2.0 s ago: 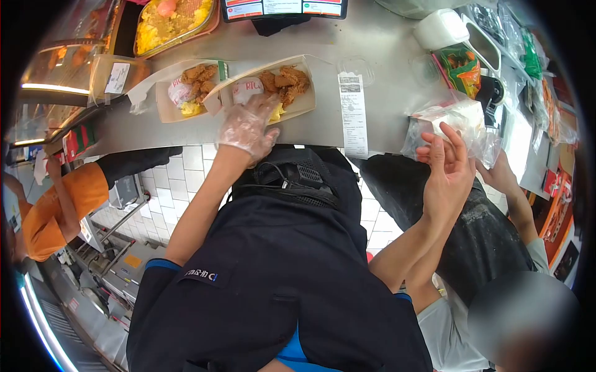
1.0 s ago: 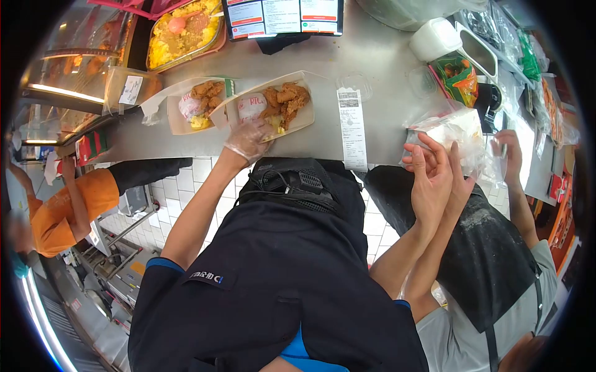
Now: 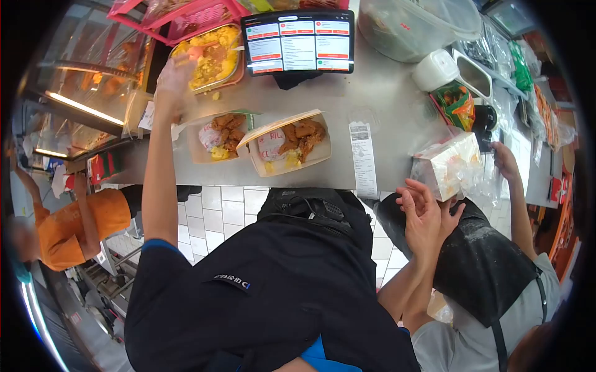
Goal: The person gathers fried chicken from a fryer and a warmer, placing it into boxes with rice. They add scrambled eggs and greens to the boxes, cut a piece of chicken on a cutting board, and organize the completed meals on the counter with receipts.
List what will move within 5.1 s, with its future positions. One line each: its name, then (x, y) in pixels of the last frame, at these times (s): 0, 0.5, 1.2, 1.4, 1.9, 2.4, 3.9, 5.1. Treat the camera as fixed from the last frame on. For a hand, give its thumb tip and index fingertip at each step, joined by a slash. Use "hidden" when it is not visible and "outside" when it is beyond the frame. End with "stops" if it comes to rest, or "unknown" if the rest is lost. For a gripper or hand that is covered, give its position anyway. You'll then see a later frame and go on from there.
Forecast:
printed meal box with orange flap, holding chicken and rice: (289, 144) (289, 144) (289, 144) (295, 133) stops
small scraps of scrambled egg: (292, 162) (292, 162) (292, 162) (291, 160) (290, 154) (289, 149) (293, 153) hidden
left hand: (194, 60)/(193, 57) (223, 102)/(224, 92) (230, 141)/(235, 133) (277, 178)/(286, 166) (296, 160)/(289, 140) (282, 159)/(279, 134) (289, 156)/(296, 138) (262, 127)/(264, 125)
right hand: (405, 189)/(407, 179) (404, 186)/(406, 178) (367, 173)/(371, 164) (329, 145)/(342, 134) (331, 148)/(340, 141) (325, 151)/(335, 145) (324, 146)/(335, 139) (328, 144)/(336, 140)

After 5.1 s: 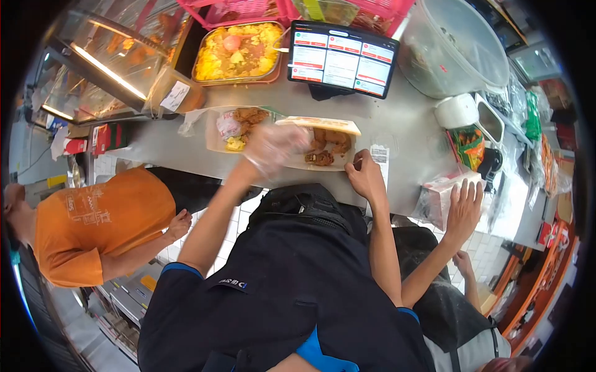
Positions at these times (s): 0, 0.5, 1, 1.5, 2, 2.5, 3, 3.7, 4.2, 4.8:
open meal box with green flap, holding chicken and rice: (237, 128) (237, 128) (237, 128) (237, 128) (237, 128) (237, 128) (237, 128) (248, 129) (249, 129) (245, 126)
clump of scrambled egg: (235, 144) (235, 144) (242, 148) (235, 148) (191, 132) hidden hidden hidden hidden hidden
left hand: (301, 137)/(303, 135) (209, 75)/(205, 64) (244, 154)/(240, 131) (238, 152)/(237, 142) (192, 139)/(195, 130) (220, 44)/(217, 36) (232, 153)/(222, 140) (248, 152)/(245, 130) (245, 149)/(248, 134) (253, 152)/(247, 134)

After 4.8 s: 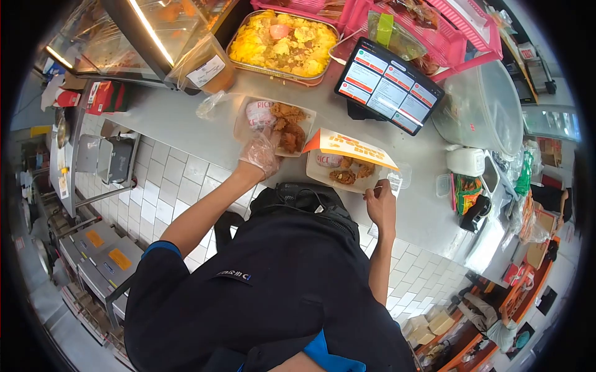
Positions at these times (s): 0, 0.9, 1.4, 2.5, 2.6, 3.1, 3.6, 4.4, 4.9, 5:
left hand: (278, 154)/(276, 134) (275, 151)/(276, 133) (278, 145)/(281, 131) (266, 41)/(263, 23) (271, 89)/(267, 74) (281, 151)/(285, 139) (282, 147)/(289, 140) (282, 151)/(295, 143) (281, 150)/(290, 143) (284, 148)/(289, 141)
right hand: (370, 188)/(376, 184) (370, 187)/(376, 185) (371, 188)/(377, 185) (379, 189)/(383, 186) stops

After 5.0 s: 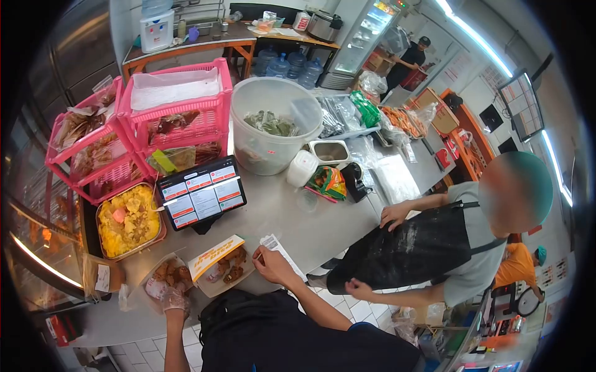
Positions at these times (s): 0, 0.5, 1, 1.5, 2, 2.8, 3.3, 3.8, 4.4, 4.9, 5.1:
printed meal box with orange flap, holding chicken and rice: (222, 266) (222, 266) (222, 266) (222, 266) (222, 264) (240, 262) (265, 247) stops
open meal box with green flap, holding chicken and rice: (168, 281) (164, 283) (164, 283) (164, 283) (164, 283) (180, 281) (212, 275) stops
short white receipt: (283, 256) (283, 256) (283, 256) (283, 256) (283, 256) (283, 256) (304, 264) (277, 326) hidden hidden hidden
left hand: (183, 292)/(182, 284) (122, 252)/(120, 257) (126, 313)/(121, 312) (213, 299)/(209, 295) (227, 279)/(224, 277) (157, 293)/(153, 285) (188, 302)/(177, 294) outside (89, 367)/(90, 357) unknown
right hand: (255, 258)/(258, 255) (254, 256)/(256, 253) (270, 275)/(272, 273) (256, 275)/(261, 272) (263, 275)/(266, 273) (270, 258)/(275, 255) (303, 251)/(306, 249) outside outside (47, 323)/(51, 313) unknown

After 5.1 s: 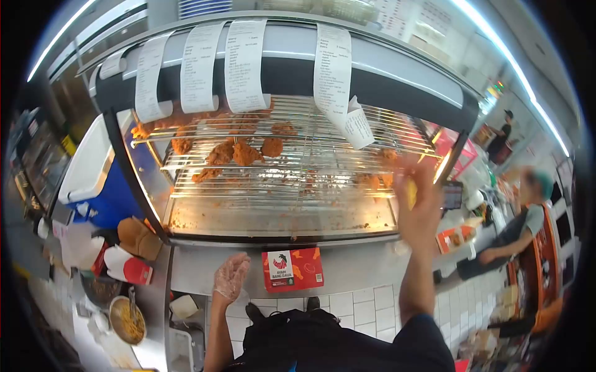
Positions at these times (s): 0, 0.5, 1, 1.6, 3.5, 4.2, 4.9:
long white receipt: (333, 82) (336, 81) (338, 86) (334, 108) hidden (347, 132) (439, 140)
left hand: (246, 263)/(244, 253) (310, 124)/(283, 84) (323, 133)/(303, 105) (312, 172)/(298, 151) unknown
right hand: (393, 173)/(393, 164) (338, 30)/(340, 26) (338, 32)/(340, 28) (343, 40)/(340, 33) unknown

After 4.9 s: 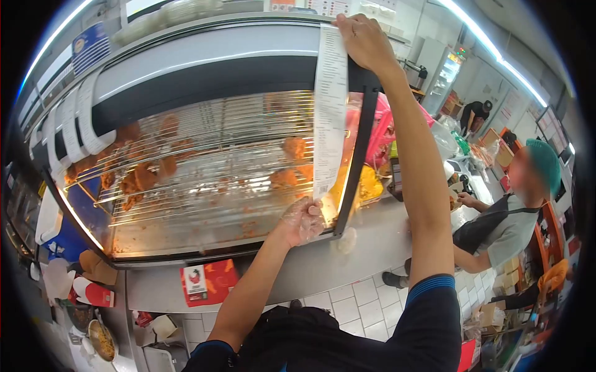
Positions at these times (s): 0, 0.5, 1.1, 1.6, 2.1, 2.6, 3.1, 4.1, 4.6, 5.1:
long white receipt: (331, 110) (372, 117) (374, 149) (188, 277) (205, 268) (211, 269) (282, 284) (382, 199) (391, 195) (389, 203)
closed red takeaway box: (210, 283) (210, 283) (210, 283) (210, 283) (215, 284) (220, 284) (286, 298) (384, 211) stops
left hand: (314, 197)/(315, 203) (342, 193)/(339, 204) (265, 259)/(275, 259) (149, 304)/(162, 295) (188, 283)/(183, 278) (192, 283)/(189, 279) (261, 288)/(264, 283) (377, 221)/(370, 236) (294, 303)/(296, 299) (265, 358)/(270, 356)
right hand: (341, 17)/(338, 20) (363, 37)/(362, 32) (385, 151)/(390, 131) (201, 275)/(194, 273) (229, 272)/(254, 263) (225, 266)/(245, 261) (305, 290)/(311, 286) (403, 193)/(399, 197) (400, 187)/(407, 168) (393, 198)/(408, 186)

